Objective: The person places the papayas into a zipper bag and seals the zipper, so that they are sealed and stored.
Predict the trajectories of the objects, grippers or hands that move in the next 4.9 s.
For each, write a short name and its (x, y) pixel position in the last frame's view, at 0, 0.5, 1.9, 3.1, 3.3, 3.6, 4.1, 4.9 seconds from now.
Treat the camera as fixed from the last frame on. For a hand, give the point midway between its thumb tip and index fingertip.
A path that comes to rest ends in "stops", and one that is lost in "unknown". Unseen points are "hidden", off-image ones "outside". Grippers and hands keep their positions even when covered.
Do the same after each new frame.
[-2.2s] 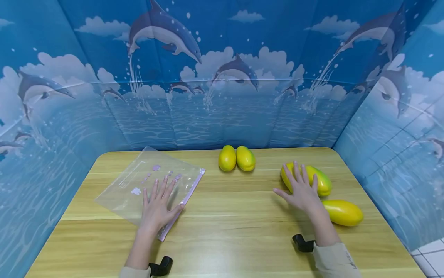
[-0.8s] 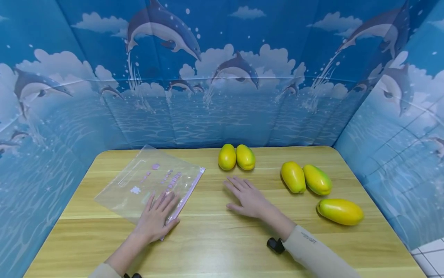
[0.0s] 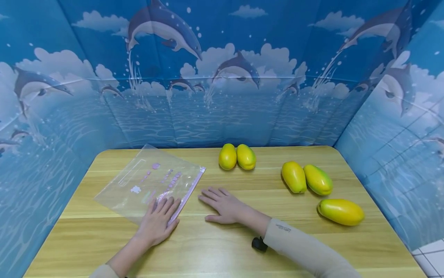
left hand: (185, 210) (185, 209) (184, 213) (177, 210) (178, 211) (180, 213) (178, 212) (174, 206)

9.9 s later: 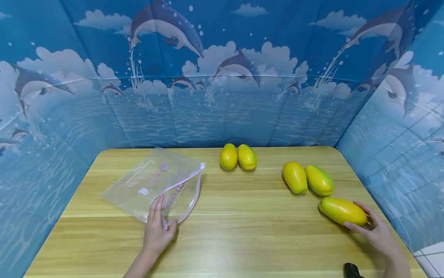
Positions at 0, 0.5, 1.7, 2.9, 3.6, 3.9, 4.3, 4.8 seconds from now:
yellow papaya: (343, 212) (340, 208) (274, 194) (216, 198) (201, 198) (196, 199) (190, 200) (185, 198)
left hand: (176, 208) (176, 208) (178, 208) (182, 208) (184, 209) stops
right hand: (357, 210) (353, 206) (288, 193) (228, 197) (210, 196) (205, 197) stops

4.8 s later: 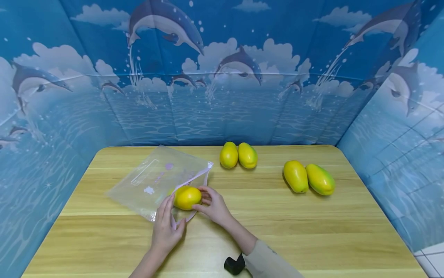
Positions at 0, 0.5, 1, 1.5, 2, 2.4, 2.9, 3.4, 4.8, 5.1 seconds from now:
yellow papaya: (185, 198) (180, 195) (176, 193) stops
right hand: (202, 197) (198, 195) (196, 193) (194, 193) (205, 190) (231, 180) (276, 167) (315, 169) (332, 179) (333, 180)

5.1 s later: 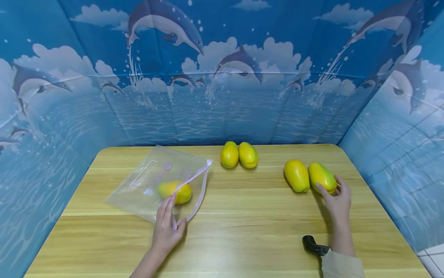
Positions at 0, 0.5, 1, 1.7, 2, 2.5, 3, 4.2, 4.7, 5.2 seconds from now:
yellow papaya: (176, 192) (176, 192) (176, 192) (176, 192) (176, 192) (176, 192) (176, 192) (176, 192) (168, 187) (163, 184)
yellow-green papaya: (322, 178) (323, 178) (326, 177) (312, 166) (296, 166) (270, 171) (242, 181) (205, 197) (198, 198) (192, 194)
right hand: (335, 179) (335, 179) (339, 179) (326, 170) (310, 170) (285, 175) (257, 183) (218, 198) (211, 197) (205, 193)

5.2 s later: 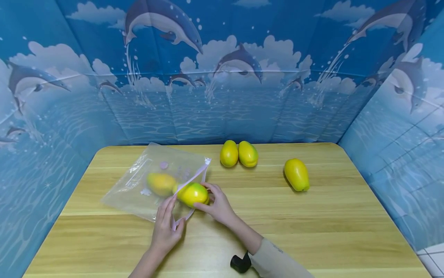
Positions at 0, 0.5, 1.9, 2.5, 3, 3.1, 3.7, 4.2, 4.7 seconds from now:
yellow papaya: (162, 184) (157, 180) (150, 175) stops
yellow-green papaya: (191, 194) (187, 190) (180, 183) stops
right hand: (204, 193) (201, 190) (196, 188) (197, 186) (206, 184) (212, 182) (263, 168) (305, 172) (308, 178)

